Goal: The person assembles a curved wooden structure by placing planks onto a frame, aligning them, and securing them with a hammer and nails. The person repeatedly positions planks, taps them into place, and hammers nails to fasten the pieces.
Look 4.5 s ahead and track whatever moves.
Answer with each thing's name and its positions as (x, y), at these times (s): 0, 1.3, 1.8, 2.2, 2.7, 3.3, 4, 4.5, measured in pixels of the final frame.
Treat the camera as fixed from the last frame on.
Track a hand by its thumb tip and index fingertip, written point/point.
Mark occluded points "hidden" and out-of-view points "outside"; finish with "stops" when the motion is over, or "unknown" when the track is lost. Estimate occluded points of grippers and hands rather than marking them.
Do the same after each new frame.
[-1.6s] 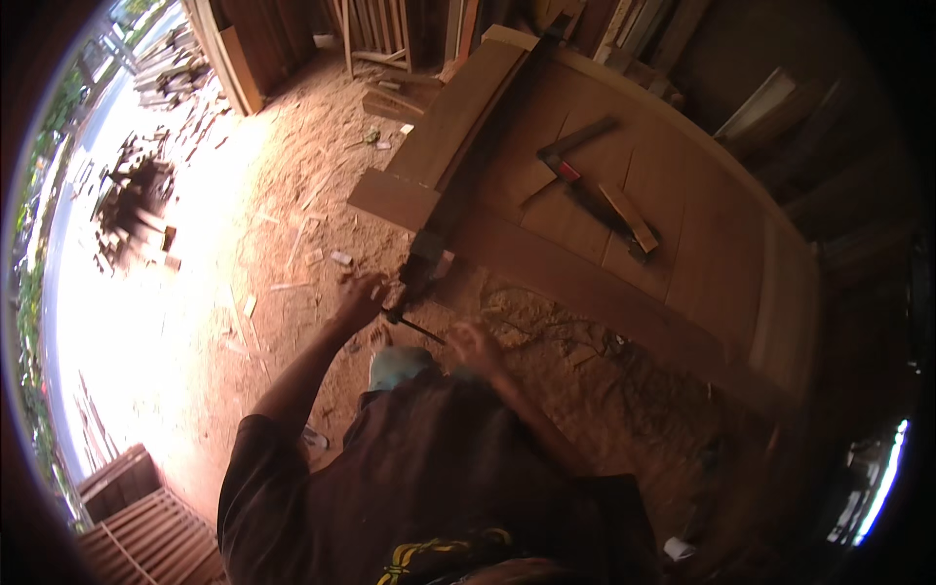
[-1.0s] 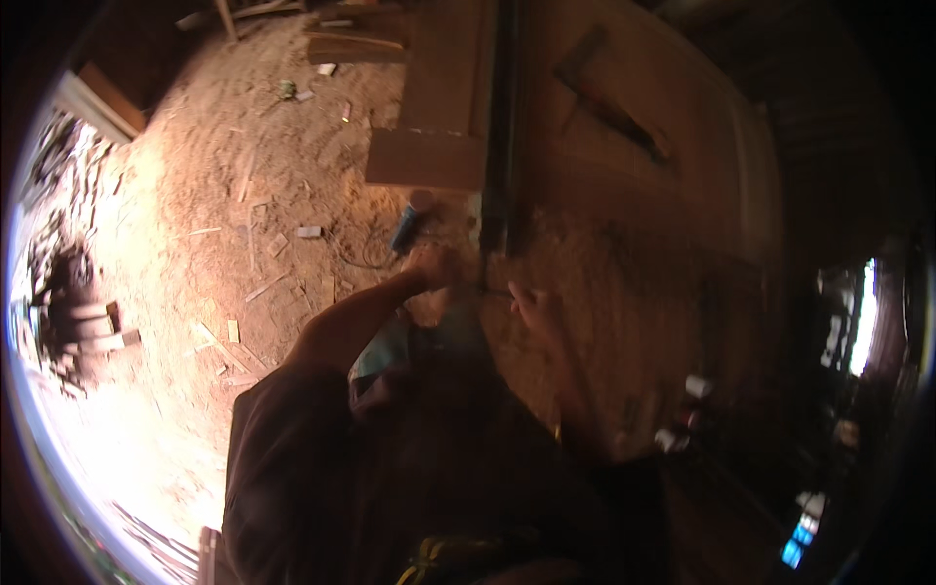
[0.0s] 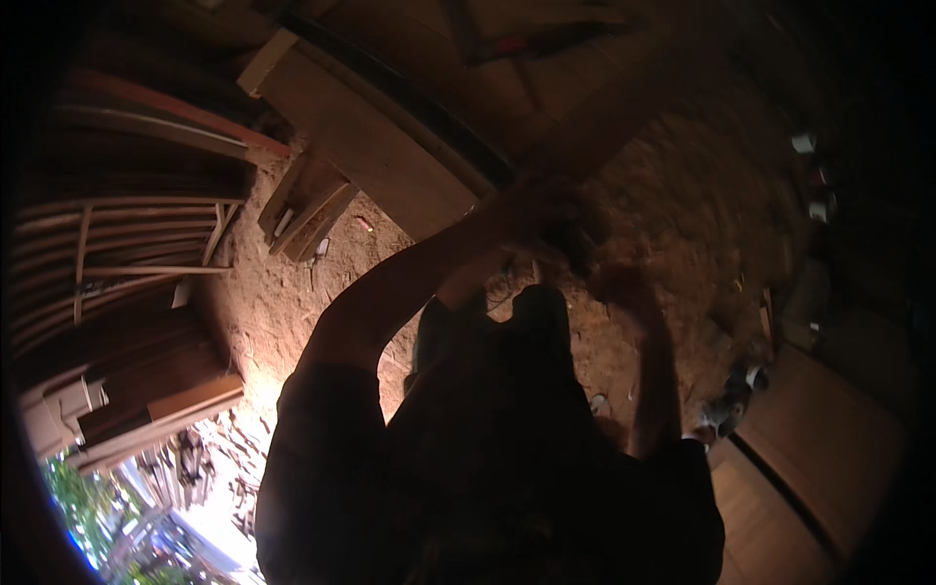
long metal bar clamp with T-handle: (424, 117) (410, 98) (406, 74) (383, 56) (381, 54) (369, 64) stops
left hand: (559, 263)/(581, 205) (559, 244)/(578, 183) (294, 42)/(294, 49) (297, 39)/(310, 50) (299, 42)/(310, 48) (294, 46)/(303, 51) stops
right hand: (596, 274)/(596, 283) (614, 289)/(603, 290) (522, 168)/(534, 176) (398, 105)/(431, 73) (397, 100)/(419, 75) (389, 103)/(408, 76) stops

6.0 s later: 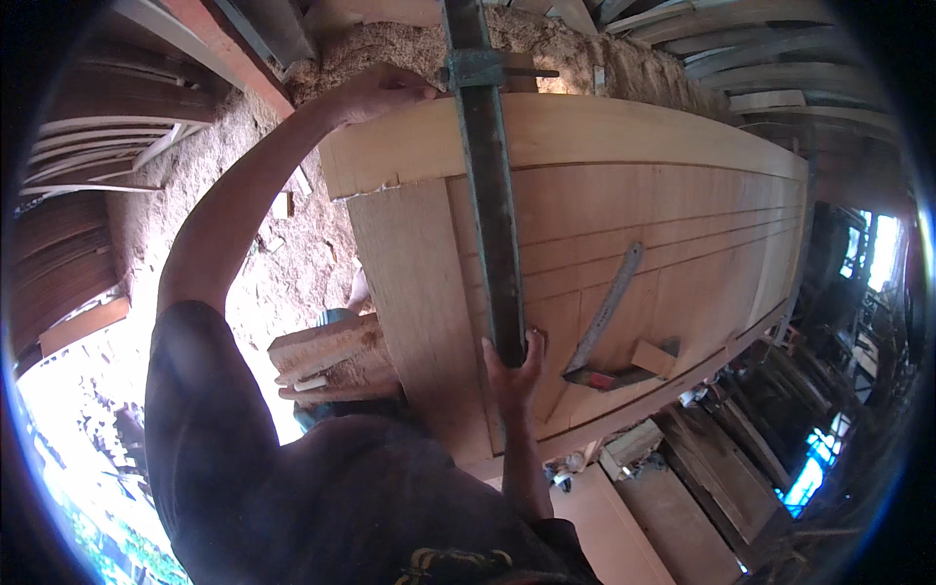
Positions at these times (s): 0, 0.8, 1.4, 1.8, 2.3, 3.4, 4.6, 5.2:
long metal bar clamp with T-handle: (496, 234) (503, 308) (500, 403) (480, 341) (503, 400) (506, 367) (491, 377) (513, 369)
left hand: (433, 99)/(432, 96) (514, 232)/(520, 199) (527, 478)/(539, 473) (511, 467)/(526, 459) (508, 463)/(520, 454) (525, 480)/(536, 471) (545, 516)/(540, 504) (521, 490)/(525, 479)
right hand: (487, 340)/(520, 331) (497, 382)/(533, 375) (515, 473)/(512, 466) (471, 432)/(455, 420) (514, 499)/(504, 503) (506, 472)/(505, 468) (507, 421)/(497, 420) (563, 448)/(550, 447)

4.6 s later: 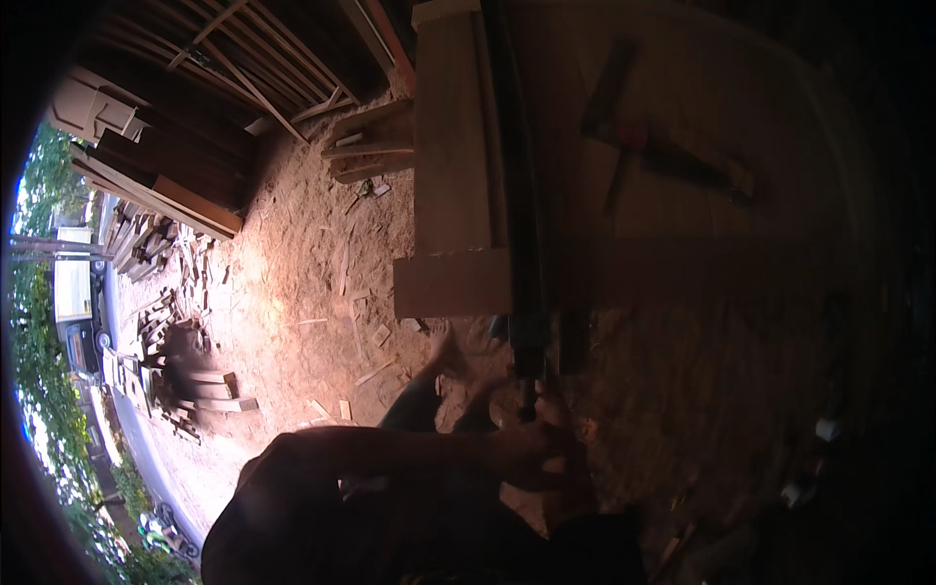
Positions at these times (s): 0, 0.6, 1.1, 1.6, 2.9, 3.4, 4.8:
long metal bar clamp with T-handle: (518, 175) (526, 168) (513, 139) (524, 148) (529, 129) stops
hatchet-style hammer with dark handle: (695, 170) (695, 170) (695, 170) (695, 170) (695, 170) (705, 180) (616, 359)
left hand: (576, 485)/(575, 467) (547, 431)/(560, 417) (549, 418)/(544, 412) (546, 427)/(538, 416) (412, 360)/(417, 363) (399, 419)/(402, 414) (327, 320)/(338, 320)
right hand: (562, 381)/(550, 382) (636, 425)/(618, 424) (610, 376)/(618, 380) (620, 382)/(622, 384) (664, 259)/(669, 253) (669, 168)/(686, 158) (652, 321)/(644, 344)

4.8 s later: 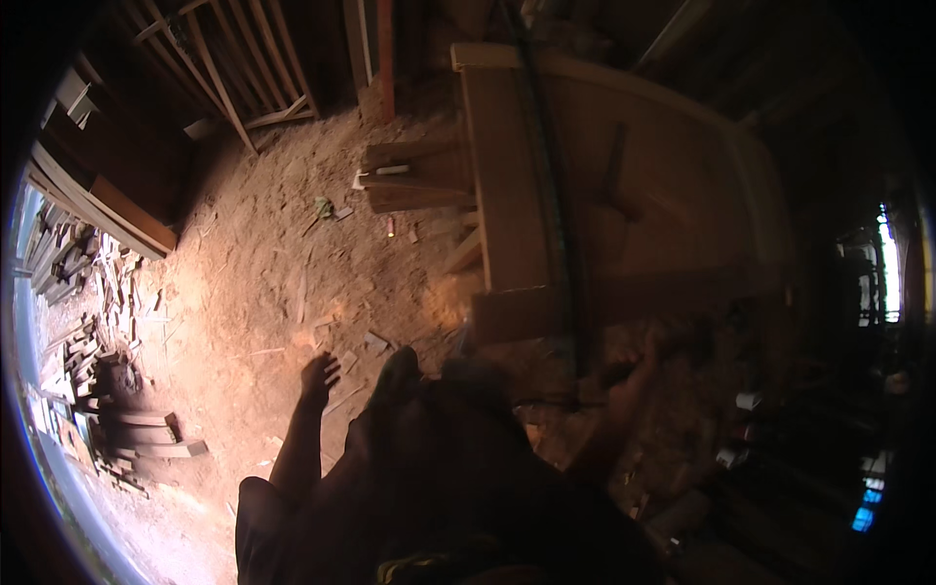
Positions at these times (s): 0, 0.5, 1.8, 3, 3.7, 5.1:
hatchet-style hammer with dark handle: (658, 355) (513, 199) (397, 115) (310, 61) (423, 57) (422, 37)
left hand: (324, 355)/(330, 353) (288, 328)/(297, 328) (408, 12)/(412, 17) (538, 97)/(566, 109) stops
right hand: (653, 332)/(646, 346) (507, 201)/(509, 214) (379, 124)/(373, 140) (327, 75)/(331, 71) (395, 47)/(394, 43) (409, 31)/(403, 27)

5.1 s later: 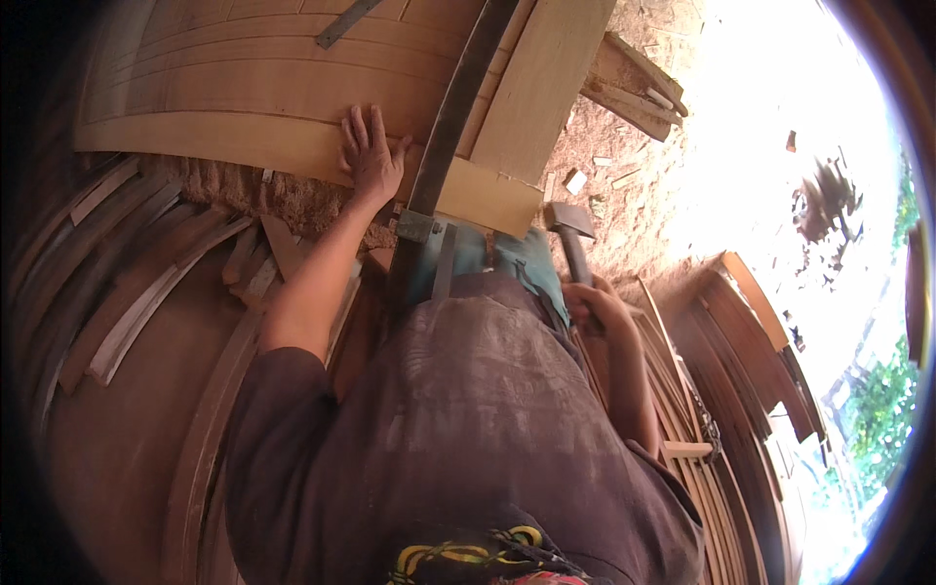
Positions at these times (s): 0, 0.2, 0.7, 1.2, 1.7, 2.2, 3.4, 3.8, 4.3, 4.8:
hatchet-style hammer with dark handle: (575, 252) (630, 268) (555, 246) (638, 287) (591, 284) (648, 251) (635, 300) (558, 231) (668, 293) (590, 229)
right hand: (566, 279)/(573, 289) (609, 279)/(615, 288) (574, 273)/(576, 277) (624, 285)/(626, 292) (584, 299)/(575, 301) (631, 252)/(632, 266) (614, 297)/(612, 305) (551, 234)/(541, 247) (664, 293)/(650, 295) (590, 248)/(578, 261)

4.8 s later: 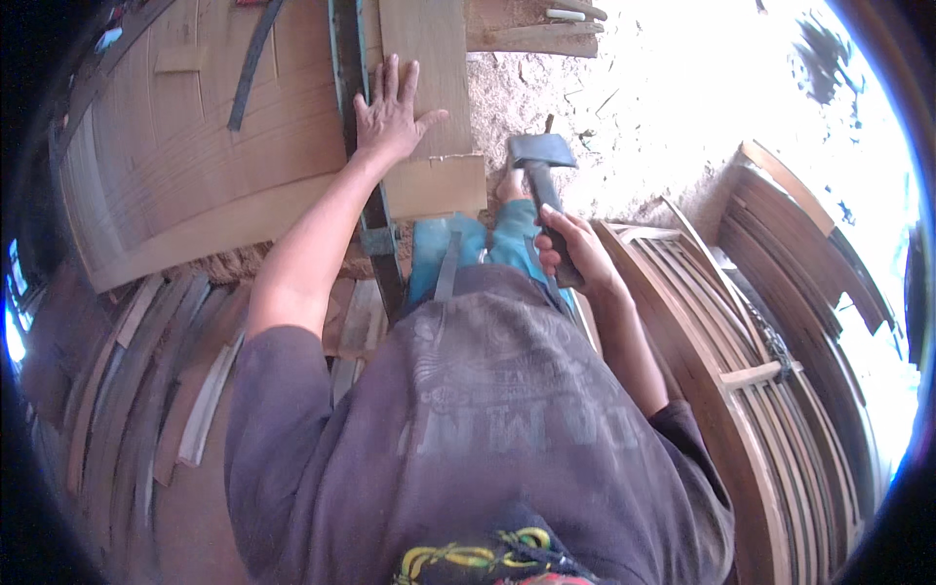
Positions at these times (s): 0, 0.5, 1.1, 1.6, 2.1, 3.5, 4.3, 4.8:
hatchet-style hammer with dark handle: (546, 193) (686, 248) (620, 251) (599, 250) (634, 214) (585, 237) (746, 273) (678, 234)
left hand: (441, 115)/(414, 66) (432, 109)/(429, 63) (432, 107)/(426, 60) (419, 115)/(416, 67) (336, 125)/(317, 107) (416, 96)/(374, 55) (439, 114)/(393, 63) (440, 111)/(394, 61)
right hand: (551, 213)/(547, 230) (661, 237)/(647, 244) (613, 255)/(610, 267) (594, 254)/(592, 269) (626, 222)/(625, 232) (575, 249)/(574, 265) (714, 252)/(703, 256) (674, 248)/(669, 252)

